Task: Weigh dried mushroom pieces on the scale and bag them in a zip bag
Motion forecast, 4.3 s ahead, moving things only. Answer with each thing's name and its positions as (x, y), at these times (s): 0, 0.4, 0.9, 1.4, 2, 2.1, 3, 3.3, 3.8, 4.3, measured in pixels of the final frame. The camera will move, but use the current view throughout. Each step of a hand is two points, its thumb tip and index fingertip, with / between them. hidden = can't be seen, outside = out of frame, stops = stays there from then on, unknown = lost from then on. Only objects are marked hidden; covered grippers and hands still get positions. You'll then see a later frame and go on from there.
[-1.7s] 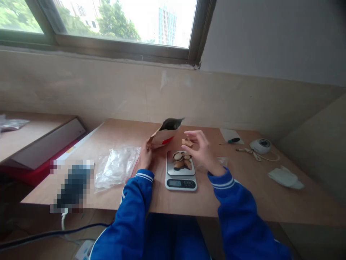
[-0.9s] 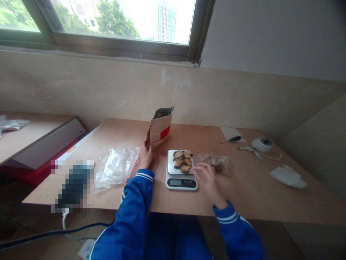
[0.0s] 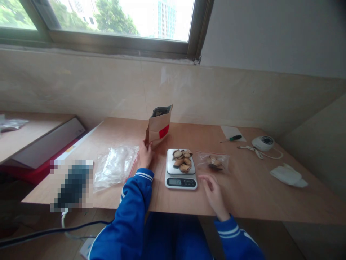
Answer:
dried mushroom slice: (187, 154) (187, 154) (187, 154) (187, 154) (201, 154) (205, 161) (207, 179) (207, 179) (187, 153) (186, 154)
right hand: (203, 178)/(199, 178) (191, 155)/(185, 151) (188, 161)/(190, 160) (193, 155)/(192, 154) (198, 152)/(199, 150) (204, 160)/(205, 157) (205, 178)/(206, 174) (203, 180)/(206, 174) (185, 151)/(185, 151) (192, 165)/(191, 161)

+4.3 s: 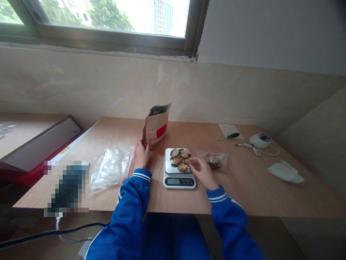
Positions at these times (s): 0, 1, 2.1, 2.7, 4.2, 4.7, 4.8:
brown paper pouch with red label: (156, 125) (156, 126) (156, 126) (157, 126) (164, 141) stops
dried mushroom slice: (188, 162) (205, 179) stops
left hand: (148, 143)/(145, 140) (131, 157)/(128, 151) (138, 167)/(131, 162) (151, 140)/(147, 130) (143, 143)/(148, 141) stops
right hand: (191, 164)/(189, 161) (215, 181)/(212, 178) (203, 186)/(201, 181) (200, 175)/(196, 170) unknown

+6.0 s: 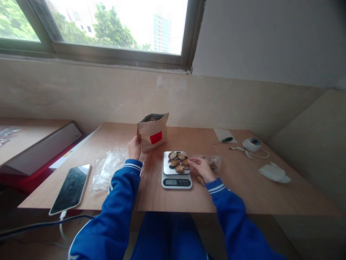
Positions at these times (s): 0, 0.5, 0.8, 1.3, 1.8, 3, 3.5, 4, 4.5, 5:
dried mushroom slice: (175, 163) (175, 163) (175, 163) (175, 163) (175, 163) (175, 163) (175, 163) (173, 165) (173, 162) (211, 179)
left hand: (141, 140)/(143, 139) (134, 164)/(133, 162) (140, 174)/(136, 169) (139, 175)/(138, 172) stops
right hand: (187, 161)/(189, 161) (202, 178)/(198, 177) (204, 186)/(199, 183) (206, 187)/(201, 184) (204, 185)/(202, 182) (180, 158)/(179, 151) (182, 156)/(181, 150) (172, 162)/(173, 158) (170, 162)/(169, 160) (208, 178)/(205, 177)

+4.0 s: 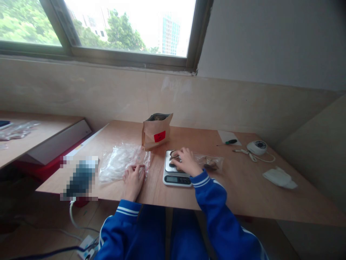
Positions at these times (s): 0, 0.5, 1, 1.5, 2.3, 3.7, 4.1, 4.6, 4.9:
clear zip bag: (134, 160) (134, 160) (134, 160) (134, 160) (134, 160) (134, 160) (134, 160) (134, 162) (152, 170)
dried mushroom slice: (202, 179) (202, 179) (202, 179) (202, 180) (182, 164) (171, 165) stops
dried mushroom slice: (175, 162) (175, 159) (211, 179) hidden hidden (214, 192) stops
left hand: (143, 170)/(143, 167) (143, 171)/(144, 167) (143, 171)/(144, 167) (143, 171)/(144, 167) (143, 171)/(144, 168) (144, 171)/(144, 167) (144, 171)/(144, 167) (142, 170)/(142, 169) (153, 187)/(153, 184)
right hand: (174, 159)/(175, 157) (172, 159)/(171, 158) (209, 178)/(206, 176) (213, 186)/(205, 179) (184, 167)/(182, 162) (197, 186)/(193, 183) (196, 186)/(192, 184) (176, 196)/(170, 193) (159, 184)/(158, 180)

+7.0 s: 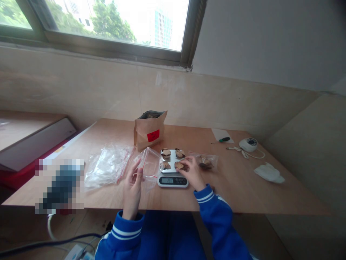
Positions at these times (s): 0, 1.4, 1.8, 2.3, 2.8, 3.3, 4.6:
clear zip bag: (145, 167) (141, 171) (141, 171) (145, 168) (148, 163) (150, 164) (171, 178)
dried mushroom slice: (165, 165) (165, 164) (165, 161) (172, 153) (157, 160) hidden hidden
dried mushroom slice: (166, 153) (166, 153) (166, 153) (173, 149) (157, 154) (151, 160) hidden
left hand: (142, 168)/(141, 160) (128, 169)/(132, 162) (129, 169)/(134, 163) (135, 165)/(140, 160) (139, 161)/(143, 155) (138, 163)/(143, 157) (154, 168)/(162, 166)
right hand: (178, 168)/(179, 164) (161, 170)/(160, 151) (164, 162)/(160, 156) (170, 153)/(167, 149) (153, 167)/(151, 164) (178, 155)/(178, 147) (189, 166)/(187, 165)

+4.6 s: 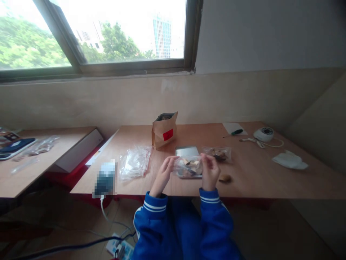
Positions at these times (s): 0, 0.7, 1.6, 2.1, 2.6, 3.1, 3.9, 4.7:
clear zip bag: (188, 167) (190, 170) (196, 177) (200, 175) (197, 178) stops
left hand: (173, 158)/(179, 157) (171, 165)/(173, 160) (173, 168)/(174, 166) (179, 166)/(180, 165) (182, 168)/(181, 166) (177, 168)/(176, 168) (174, 170)/(175, 169) (174, 172)/(172, 172)
right hand: (203, 155)/(201, 156) (206, 161)/(202, 161) (222, 164)/(213, 162) (226, 163)/(217, 163) (218, 163)/(211, 165) (215, 165)/(211, 164) (216, 167)/(212, 165) (220, 167)/(215, 168)

